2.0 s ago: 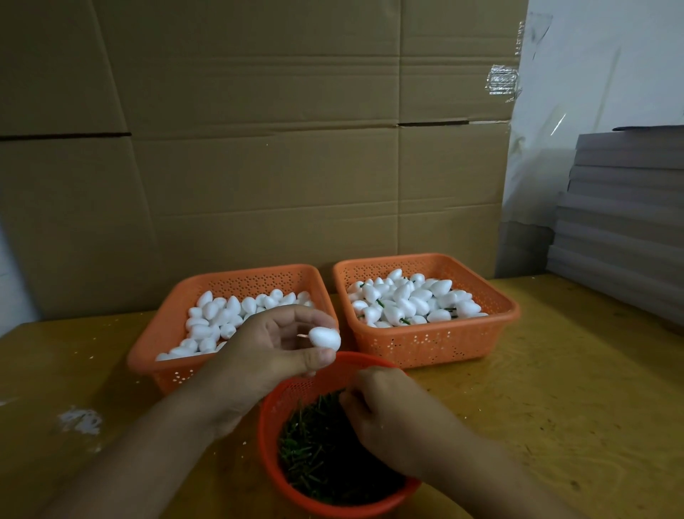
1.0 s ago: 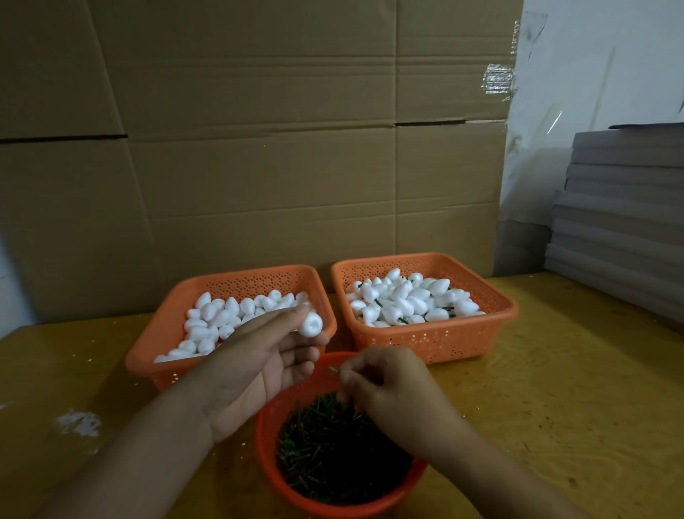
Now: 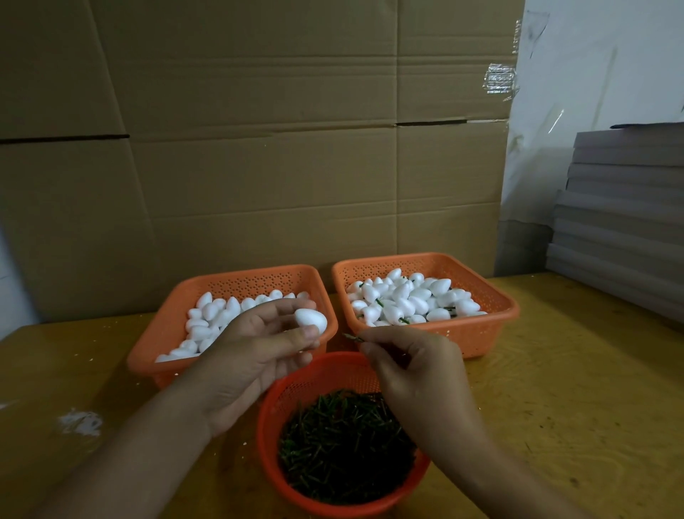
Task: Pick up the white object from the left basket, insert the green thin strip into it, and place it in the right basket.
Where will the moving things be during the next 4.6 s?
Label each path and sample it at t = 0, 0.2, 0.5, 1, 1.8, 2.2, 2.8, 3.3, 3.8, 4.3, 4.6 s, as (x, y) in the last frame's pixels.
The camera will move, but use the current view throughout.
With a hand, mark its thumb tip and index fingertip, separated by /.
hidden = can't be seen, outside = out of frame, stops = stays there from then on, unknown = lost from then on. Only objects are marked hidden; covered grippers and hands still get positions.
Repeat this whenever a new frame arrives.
white foam bud: (311, 320) (311, 330) (315, 324) (317, 327) (335, 342) (330, 338) (336, 335) (334, 339) (334, 339) (324, 302) (371, 280)
thin green stem: (352, 338) (348, 343) (347, 341) (340, 340) (350, 352) (340, 354) (343, 355) (338, 359) (337, 360) (324, 323) hidden
left hand: (316, 332)/(321, 306) (318, 343)/(329, 312) (320, 330)/(327, 310) (311, 326)/(323, 314) (338, 347)/(342, 326) (330, 348)/(339, 317) (342, 343)/(341, 317) (338, 347)/(345, 325) (335, 345)/(343, 325) (331, 304)/(334, 293) (371, 267)/(372, 265)
right hand: (363, 348)/(354, 335) (363, 353)/(352, 338) (359, 349)/(348, 346) (352, 347)/(349, 358) (349, 350)/(345, 362) (342, 354)/(331, 369) (340, 357)/(334, 371) (338, 361)/(329, 380) (338, 360)/(326, 378) (347, 359)/(329, 373) (350, 359)/(331, 371)

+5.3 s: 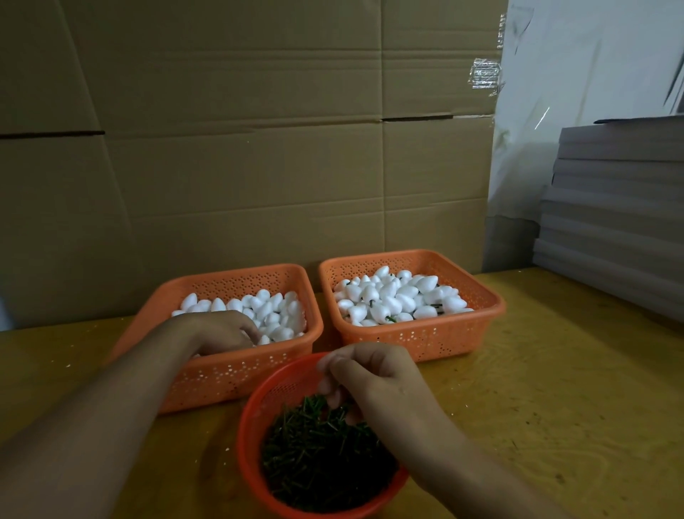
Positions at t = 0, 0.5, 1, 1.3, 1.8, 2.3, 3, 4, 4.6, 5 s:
white foam bud: hidden (250, 312) (294, 327) (298, 312) (295, 319) (298, 336) (293, 318) (296, 321) stops
left hand: (276, 344)/(269, 349) (252, 319)/(261, 300) (297, 341)/(312, 307) (293, 303)/(317, 311) (293, 307)/(313, 307) (306, 356)/(310, 330) (283, 302)/(307, 312) (285, 303)/(311, 317) (286, 308)/(313, 318) (292, 327)/(309, 312)
right hand: (331, 357)/(313, 374) (333, 356)/(314, 374) (334, 354)/(316, 374) (335, 358)/(318, 374) (335, 357)/(317, 370) (325, 386)/(310, 391) (336, 423)/(328, 422) (307, 389)/(329, 397) (313, 398)/(310, 396) (344, 348)/(333, 335)

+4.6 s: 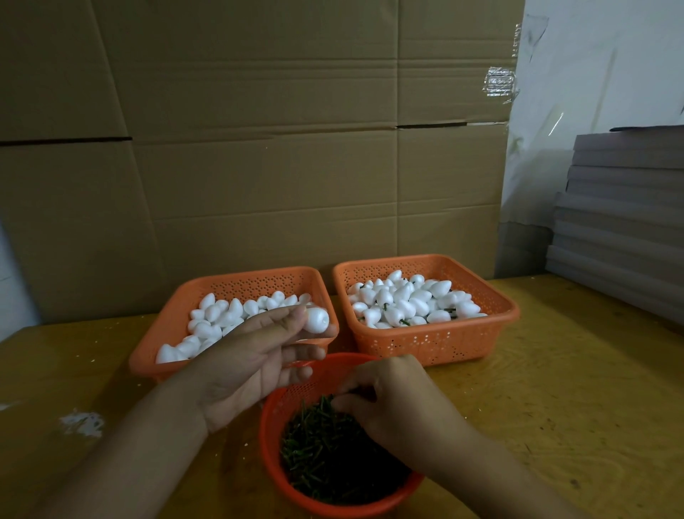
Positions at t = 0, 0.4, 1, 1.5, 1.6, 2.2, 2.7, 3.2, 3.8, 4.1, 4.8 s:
white foam bud: (315, 320) (318, 324) (325, 330) (335, 339) (336, 340) (343, 332) (338, 338) (339, 336) (339, 332) (325, 321) (399, 276)
thin green stem: hidden (350, 340) (351, 335) (354, 341) (355, 342) (347, 352) (347, 356) (342, 358) hidden hidden hidden
left hand: (306, 309)/(331, 320) (312, 327)/(327, 313) (323, 339)/(332, 318) (334, 347)/(343, 325) (335, 347)/(344, 327) (328, 336)/(336, 307) (339, 339)/(350, 323) (334, 335)/(353, 322) (340, 346)/(346, 314) (324, 330)/(333, 310) (413, 276)/(402, 261)
right hand: (331, 396)/(327, 395) (362, 348)/(352, 336) (365, 331)/(363, 347) (358, 337)/(354, 356) (358, 338)/(354, 358) (342, 357)/(340, 367) (343, 356)/(339, 379) (335, 361)/(324, 375) (336, 356)/(328, 368) (332, 370)/(322, 378) (329, 408)/(311, 415)

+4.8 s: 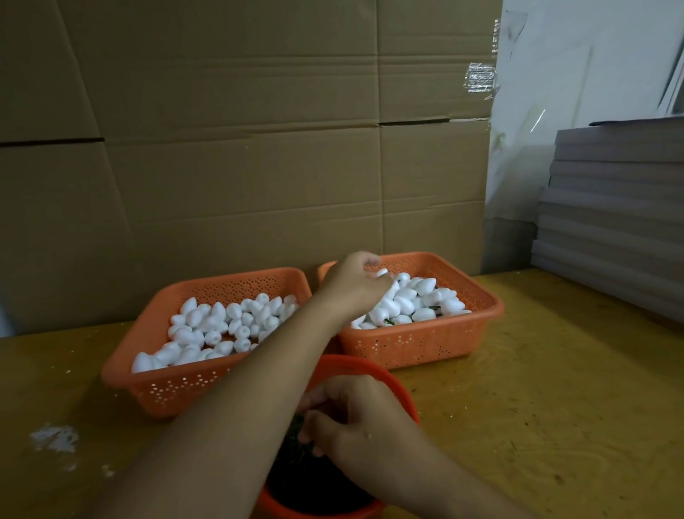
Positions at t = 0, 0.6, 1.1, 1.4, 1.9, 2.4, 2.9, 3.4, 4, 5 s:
white foam bud: hidden hidden (248, 298) (278, 323) (303, 322) (294, 323) (277, 315) (285, 316) (292, 324) (309, 344)
left hand: (396, 274)/(386, 260) (238, 351)/(232, 333) (256, 309)/(259, 289) (284, 335)/(294, 312) (313, 325)/(325, 308) (288, 305)/(319, 308) (266, 294)/(299, 313) (273, 299)/(298, 312) (284, 321)/(297, 310) (302, 341)/(320, 328)
right hand: (309, 414)/(288, 422) (311, 405)/(289, 417) (316, 401)/(299, 415) (329, 401)/(313, 392) (332, 433)/(312, 424) (328, 414)/(328, 421) (326, 402)/(301, 400) (326, 360)/(330, 353) (354, 357)/(331, 324) (336, 351)/(328, 363)

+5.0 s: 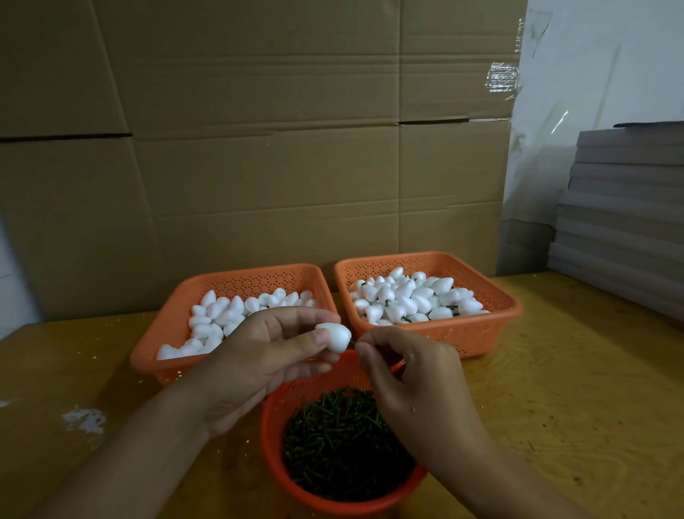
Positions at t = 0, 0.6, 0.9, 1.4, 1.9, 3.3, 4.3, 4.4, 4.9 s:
white foam bud: (333, 337) (339, 343) (334, 343) (340, 336) (338, 336) (377, 262) (399, 277) stops
white foam bud: hidden hidden hidden hidden hidden hidden (251, 339) (252, 327) (269, 305)
left hand: (328, 334)/(343, 321) (334, 340)/(348, 323) (328, 341)/(344, 322) (347, 342)/(349, 317) (344, 340)/(352, 317) (383, 269)/(386, 266) (265, 342)/(269, 353) (266, 334)/(261, 347) (279, 302)/(290, 280)
right hand: (359, 344)/(351, 356) (351, 344)/(348, 375) (350, 349)/(344, 376) (346, 353)/(342, 372) (344, 355)/(335, 371) (360, 355)/(346, 352) (361, 354)/(345, 355) (361, 356)/(345, 356) (346, 395)/(327, 377)

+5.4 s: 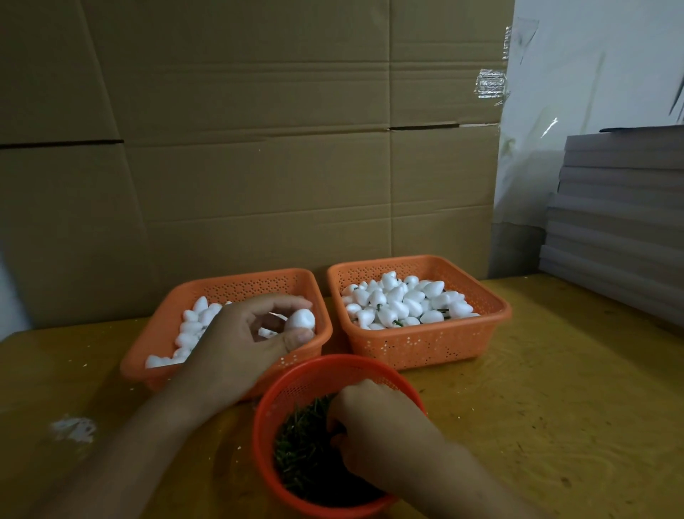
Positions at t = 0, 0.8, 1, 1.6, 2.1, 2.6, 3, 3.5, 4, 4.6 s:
white foam bud: (300, 321) (314, 332) (302, 309) (299, 307) (304, 328) (311, 336) (323, 346) (314, 341) (317, 346) (320, 345)
thin green stem: hidden hidden hidden hidden (341, 353) (338, 338) (340, 348) (336, 347) (336, 352) (335, 356)
left hand: (310, 330)/(314, 305) (317, 352)/(320, 321) (295, 299)/(317, 285) (295, 290)/(310, 304) (316, 346)/(325, 306) (321, 361)/(320, 325) (335, 369)/(339, 326) (326, 363)/(333, 323) (327, 366)/(336, 327) (324, 346)/(323, 316)
right hand: (339, 429)/(331, 422) (336, 413)/(310, 384) (339, 410)/(311, 397) (365, 402)/(331, 382) (349, 352)/(331, 350) (352, 337)/(349, 347) (341, 343)/(337, 362) (344, 343)/(335, 361) (342, 347)/(335, 369) (336, 361)/(331, 370)

